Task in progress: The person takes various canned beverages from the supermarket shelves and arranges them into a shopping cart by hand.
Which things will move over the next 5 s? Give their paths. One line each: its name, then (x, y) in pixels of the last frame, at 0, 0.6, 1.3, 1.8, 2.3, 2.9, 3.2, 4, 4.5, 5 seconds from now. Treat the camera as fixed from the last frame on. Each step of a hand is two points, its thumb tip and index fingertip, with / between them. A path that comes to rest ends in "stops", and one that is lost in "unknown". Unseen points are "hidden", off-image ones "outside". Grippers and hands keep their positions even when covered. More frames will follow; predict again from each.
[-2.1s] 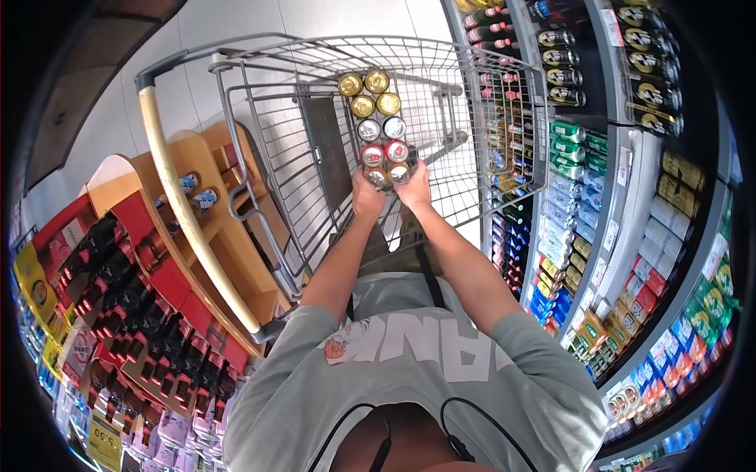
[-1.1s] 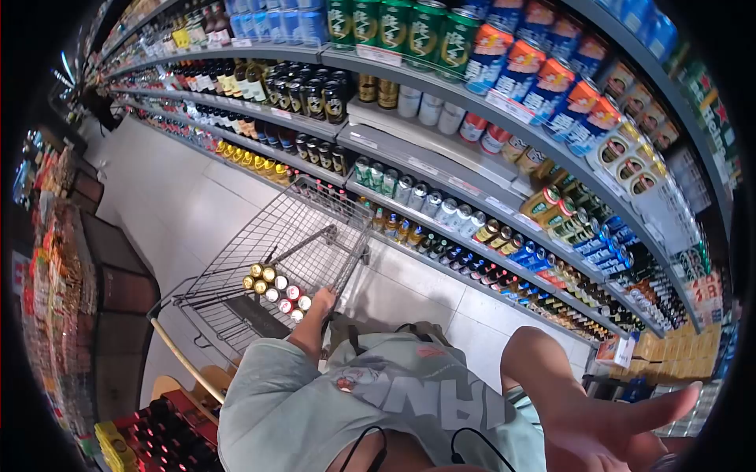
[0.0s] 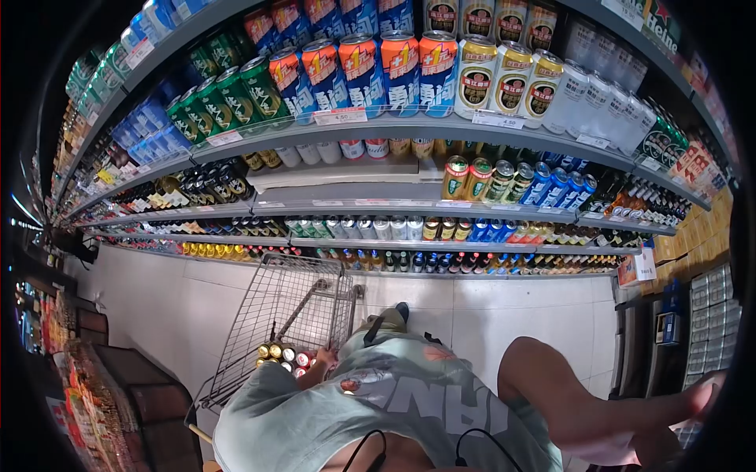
wire shopping cart: (287, 330) (298, 326) (311, 336) (326, 341) (333, 342) (339, 346) (342, 348) (342, 369) (346, 390) (339, 395)
left hand: (334, 342)/(336, 347) (357, 332)/(357, 334) (366, 334)/(369, 333) (373, 334)/(366, 333) (377, 346)/(374, 349) (385, 353)/(383, 353) (389, 355)/(388, 356) (390, 372)/(379, 369) (401, 401)/(389, 398) (364, 453)/(354, 454)

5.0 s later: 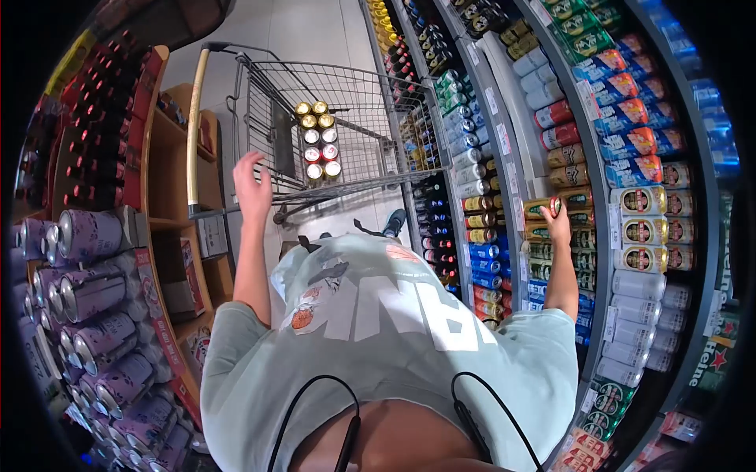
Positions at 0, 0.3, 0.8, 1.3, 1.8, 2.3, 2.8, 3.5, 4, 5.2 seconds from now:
wire shopping cart: (325, 136) (325, 136) (311, 133) (297, 124) (299, 117) (296, 121) (296, 124) (297, 129) (296, 134) (314, 133)
gold can with red rim: (542, 209) (541, 201) (479, 159) (368, 106) (338, 107) stops
gold can with red rim: (541, 229) (544, 223) (486, 179) (385, 116) (353, 106) stops
left hand: (263, 169)/(260, 157) (245, 151)/(221, 146) (248, 157)/(235, 158) (246, 154)/(237, 161) (248, 158)/(242, 159) (247, 160)/(242, 162) (247, 158)/(243, 158) (247, 157)/(243, 159) (248, 158)/(243, 160) (246, 152)/(231, 147)
right hand: (542, 207)/(562, 196) (544, 204)/(563, 185) (487, 173)/(498, 137) (376, 113)/(373, 88) (340, 110)/(333, 96) (341, 114)/(332, 97) (346, 114)/(333, 97) (352, 114)/(342, 93) (352, 111)/(345, 92) (350, 166)/(347, 162)

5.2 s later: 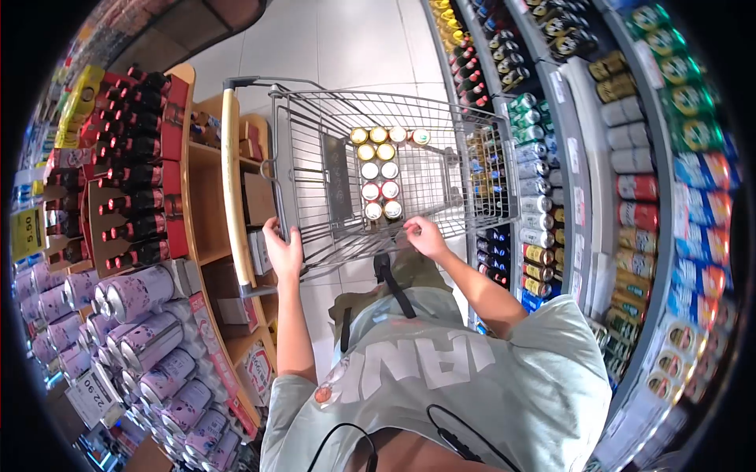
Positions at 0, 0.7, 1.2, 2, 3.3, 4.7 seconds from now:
green can with silver top: hidden (590, 330) (590, 330) (591, 333) (586, 324) (420, 172)
green can with silver top: hidden (586, 350) (586, 350) (589, 349) (588, 352) (445, 170)
left hand: (294, 228)/(276, 219) (456, 309)/(458, 306) (526, 334)/(527, 333) (592, 351)/(614, 346) (582, 339)/(604, 337) (419, 178)/(432, 159)
right hand: (410, 232)/(408, 226) (481, 330)/(484, 323) (543, 371)/(546, 368) (586, 361)/(612, 350) (582, 365)/(602, 358) (446, 175)/(451, 157)

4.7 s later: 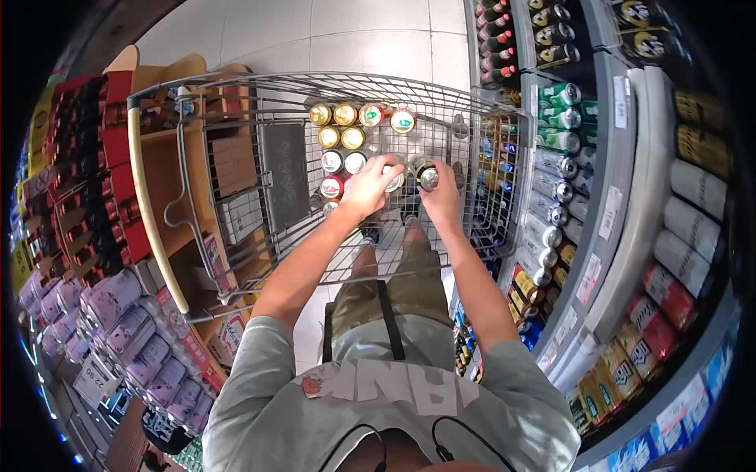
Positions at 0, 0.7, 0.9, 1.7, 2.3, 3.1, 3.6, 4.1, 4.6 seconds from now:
green can with silver top: (391, 175) (376, 142) stops
green can with silver top: (426, 175) (404, 150) stops
blue beer can: (531, 414) (531, 414) (531, 414) (531, 414) (531, 414) (531, 414) (527, 415) (532, 393) (532, 400)
left hand: (381, 193)/(401, 170) (373, 149)/(383, 130) (373, 147)/(382, 130) (375, 156)/(376, 135) (383, 243)/(389, 235) (469, 406)/(470, 405) (510, 461)/(527, 459) (508, 444)/(531, 442) (504, 449)/(528, 449)
right hand: (423, 187)/(434, 163) (398, 154)/(412, 136) (396, 152)/(412, 134) (391, 154)/(414, 132) (423, 203)/(436, 192) (494, 387)/(486, 386) (472, 423)/(472, 420) stops

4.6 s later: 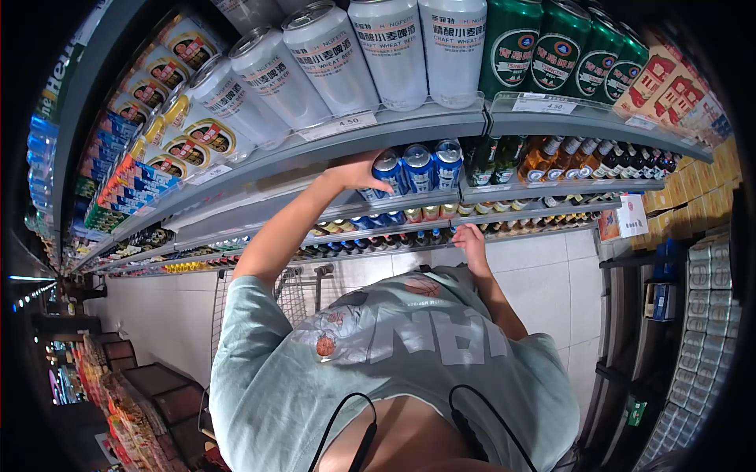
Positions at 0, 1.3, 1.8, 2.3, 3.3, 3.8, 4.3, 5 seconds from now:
blue beer can: (365, 179) (365, 179) (363, 178) (363, 179) (261, 263) (259, 336) (294, 332) (299, 329)
blue beer can: (389, 172) (390, 172) (389, 172) (388, 172) (275, 252) (260, 325) (289, 319) (296, 316)
left hand: (391, 194)/(394, 143) (395, 187)/(388, 142) (395, 186)/(386, 142) (396, 187)/(384, 151) (270, 268)/(246, 249) (245, 339)/(228, 332) (265, 335)/(251, 330) (262, 333)/(256, 326)
right hand: (465, 227)/(457, 228) (459, 234)/(452, 235) (460, 234)/(453, 236) (474, 237)/(468, 237) (355, 257)/(354, 261) (251, 322)/(254, 322) (258, 324)/(262, 329) (267, 319)/(270, 324)

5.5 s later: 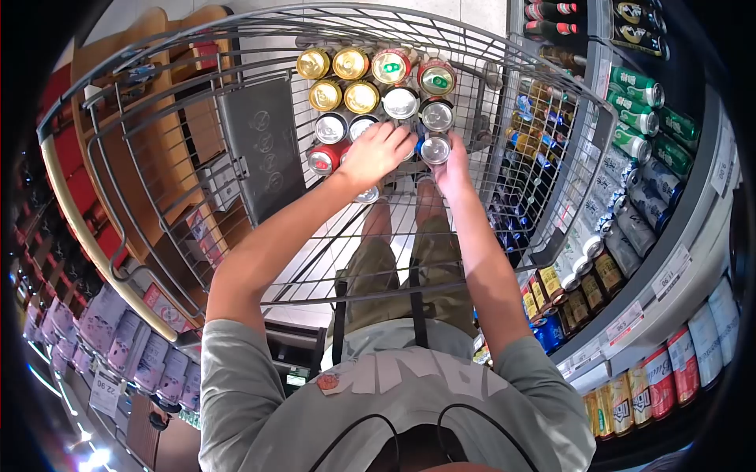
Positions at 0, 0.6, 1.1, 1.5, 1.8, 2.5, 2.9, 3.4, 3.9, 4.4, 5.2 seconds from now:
wire shopping cart: (337, 159) (337, 159) (337, 159) (337, 159) (337, 159) (348, 216) (378, 236) (370, 252) (360, 253) (357, 235) (357, 298)
blue beer can: (402, 142) (409, 138) (388, 129) stops
blue beer can: (435, 150) (440, 146) (418, 138) stops
left hand: (396, 155)/(418, 137) (391, 151)/(407, 128) (399, 199)/(402, 183) (413, 301)/(410, 273) (403, 302)/(396, 283) (394, 323)/(392, 307) (399, 337)/(396, 324) (398, 344)/(392, 333) (394, 343)/(393, 333) (387, 329)/(389, 316) (424, 367)/(432, 362)
right hand: (451, 130)/(438, 128) (455, 129)/(438, 125) (464, 140)/(449, 138) (434, 249)/(427, 251) (410, 283)/(412, 282) (456, 378)/(454, 375) (490, 443)/(492, 442) (500, 438)/(519, 439) (498, 435)/(520, 438) (500, 431)/(520, 438) (498, 438)/(515, 443)

